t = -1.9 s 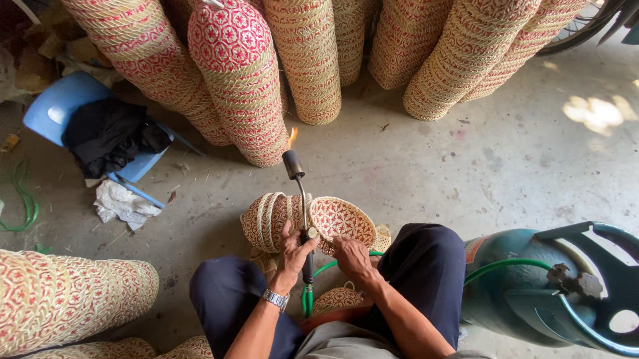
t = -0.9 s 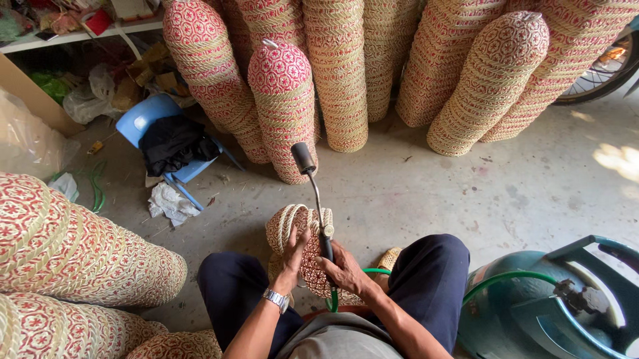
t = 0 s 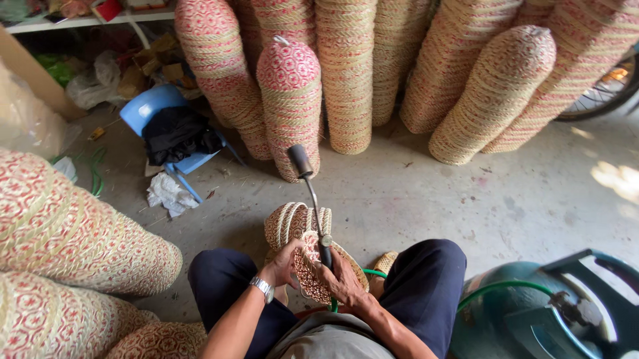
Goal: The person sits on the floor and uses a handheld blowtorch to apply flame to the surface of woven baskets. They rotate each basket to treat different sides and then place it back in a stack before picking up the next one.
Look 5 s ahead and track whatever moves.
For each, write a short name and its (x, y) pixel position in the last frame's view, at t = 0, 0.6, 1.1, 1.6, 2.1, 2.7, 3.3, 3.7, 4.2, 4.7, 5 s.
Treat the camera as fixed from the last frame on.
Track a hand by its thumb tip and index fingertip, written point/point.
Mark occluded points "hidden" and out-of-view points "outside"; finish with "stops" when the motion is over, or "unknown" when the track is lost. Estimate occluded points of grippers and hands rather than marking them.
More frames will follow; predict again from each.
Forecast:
blowtorch with green hose: (321, 231) (348, 217) (367, 202) (343, 216) (350, 195) (345, 185) (327, 198) (333, 206) (358, 187) (357, 188) (366, 182)
red-patterned woven basket with loop: (323, 269) (305, 234) (245, 170) (231, 146) (241, 158) (262, 172) (283, 179) (273, 169) (307, 199) (328, 240) (321, 236)
left hand: (302, 240)/(315, 248) (278, 238)/(285, 236) (239, 199)/(227, 190) (221, 186)/(208, 175) (220, 192)/(211, 180) (236, 192)/(230, 182) (255, 197)/(254, 189) (249, 196)/(243, 189) (294, 232)/(296, 221) (282, 245)/(291, 236) (285, 249)/(293, 240)
right hand: (317, 264)/(318, 254) (344, 252)/(339, 239) (364, 222)/(370, 230) (350, 236)/(359, 239) (351, 217)/(360, 223) (349, 205)/(359, 214) (334, 216)/(346, 218) (337, 220)/(348, 224) (338, 205)/(354, 208) (355, 214)/(368, 212) (362, 199)/(367, 204)

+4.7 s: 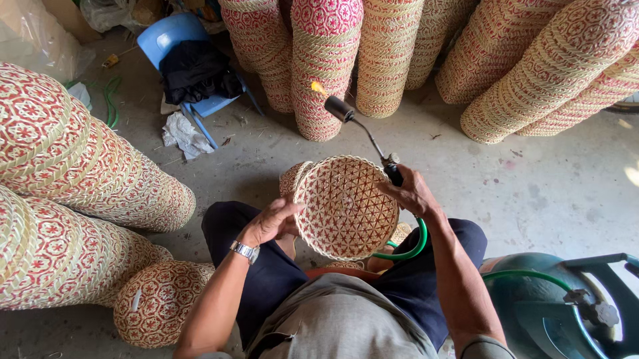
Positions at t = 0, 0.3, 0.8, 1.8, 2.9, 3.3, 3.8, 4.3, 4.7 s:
blowtorch with green hose: (384, 158) (395, 153) (348, 194) (350, 189) (375, 184) (385, 178) (363, 181) (408, 185) (398, 192)
red-patterned woven basket with loop: (346, 207) (337, 203) (311, 150) (274, 132) (284, 137) (290, 144) (306, 148) (289, 143) (285, 146)
left hand: (299, 206)/(308, 198) (300, 210)/(309, 202) (289, 187)/(280, 169) (271, 179)/(253, 164) (251, 155)/(247, 147) (253, 146)/(253, 148) (270, 139)/(263, 148) (255, 128)/(252, 125) (266, 106)/(273, 91)
right hand: (379, 185)/(391, 185) (389, 170)/(393, 176) (357, 210)/(365, 209) (352, 210)/(362, 208) (380, 201)/(388, 214) (388, 197)/(394, 212) (370, 199)/(377, 212) (403, 203)/(405, 217) (403, 204)/(401, 216)

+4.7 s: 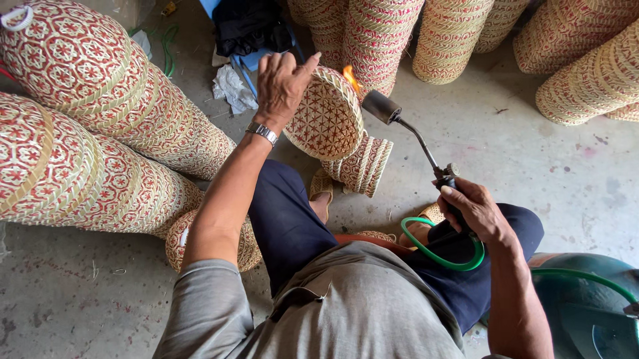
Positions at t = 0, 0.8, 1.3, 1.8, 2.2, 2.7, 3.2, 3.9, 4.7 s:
blowtorch with green hose: (439, 172) (421, 167) (432, 160) (426, 167) (416, 166) (420, 166) (418, 165) (399, 147) (412, 160)
red-patterned woven basket with loop: (321, 113) (328, 112) (308, 121) (289, 100) (284, 98) (280, 88) (281, 88) (303, 103) (285, 98)
left hand: (305, 68)/(314, 52) (313, 108)/(314, 98) (272, 116)/(277, 113) (232, 109)/(240, 100) (232, 120)/(241, 108) (234, 114)/(243, 103) (226, 106)/(235, 95) (270, 114)/(275, 108) (242, 114)/(246, 107)
right hand: (443, 185)/(439, 197) (423, 180)/(431, 199) (435, 177)/(440, 195) (431, 180)/(439, 199) (422, 182)/(429, 200) (419, 184)/(424, 201) (424, 178)/(431, 196) (408, 167)/(418, 181) (420, 176)/(430, 194)

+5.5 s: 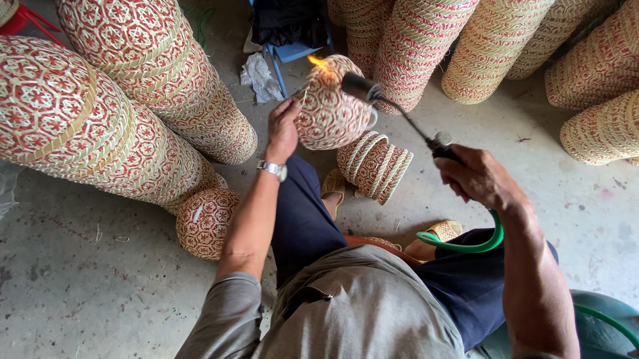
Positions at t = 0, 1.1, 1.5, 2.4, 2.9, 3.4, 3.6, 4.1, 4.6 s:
blowtorch with green hose: (431, 142) (450, 165) (443, 119) (467, 121) (498, 179) (494, 195) (496, 198) (465, 156) (465, 164)
red-patterned woven basket with loop: (332, 103) (325, 80) (337, 99) (308, 71) (211, 152) (202, 217) (208, 220) stops
left hand: (293, 103)/(300, 102) (282, 91)/(290, 83) (305, 98)/(311, 98) (261, 94)/(270, 84) (163, 183)/(167, 166) (174, 255)/(180, 246) (184, 252)/(179, 261) (210, 209)/(167, 210) (390, 191)/(390, 182)
right hand: (441, 164)/(447, 180) (457, 176)/(465, 193) (457, 137)/(464, 154) (463, 142)/(460, 150) (495, 163)/(490, 166) (485, 174)/(482, 188) (487, 176)/(485, 190) (463, 169)/(460, 175) (460, 178)/(458, 178)

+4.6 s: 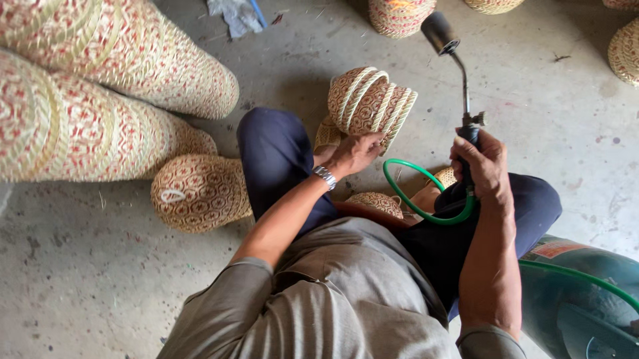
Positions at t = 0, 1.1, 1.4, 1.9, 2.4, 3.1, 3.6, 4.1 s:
blowtorch with green hose: (468, 118) (467, 106) (473, 100) (462, 105) (414, 120) (393, 144) (401, 144) (424, 145)
red-patterned woven basket with loop: hidden hidden hidden hidden (347, 153) (346, 167) (341, 171) (352, 139)
small nested stack of woven baskets: (371, 106) (361, 122) (360, 117) (335, 106) (348, 148) (348, 159) (343, 162) hidden
left hand: (380, 148)/(381, 136) (375, 144)/(385, 135) (352, 144)/(345, 143) (348, 135)/(346, 133) (356, 151)/(361, 143) (355, 156)/(356, 162) (359, 159)/(357, 168) (342, 142)/(345, 137)
right hand: (458, 138)/(457, 137) (451, 128)/(457, 138) (455, 123)/(459, 135) (444, 123)/(450, 135) (385, 140)/(413, 138) (359, 166)/(393, 163) (368, 162)/(400, 165) (401, 158)/(415, 160)

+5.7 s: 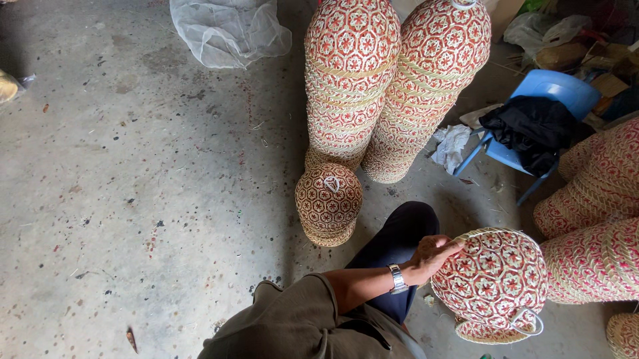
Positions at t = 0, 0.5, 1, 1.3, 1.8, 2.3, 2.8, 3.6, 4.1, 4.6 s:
red-patterned woven basket with loop: (489, 279) (493, 284) (497, 288) (509, 204) (519, 179) (521, 181) (511, 203) (498, 212) (502, 206) (501, 196)
left hand: (461, 243)/(452, 258) (463, 246)/(453, 261) (466, 250)/(463, 263) (457, 176)/(462, 189) (465, 149)/(476, 149) (479, 129)/(490, 139) (505, 153)/(479, 162) (506, 179)/(482, 179) (478, 156)/(482, 167) (457, 159)/(476, 164)

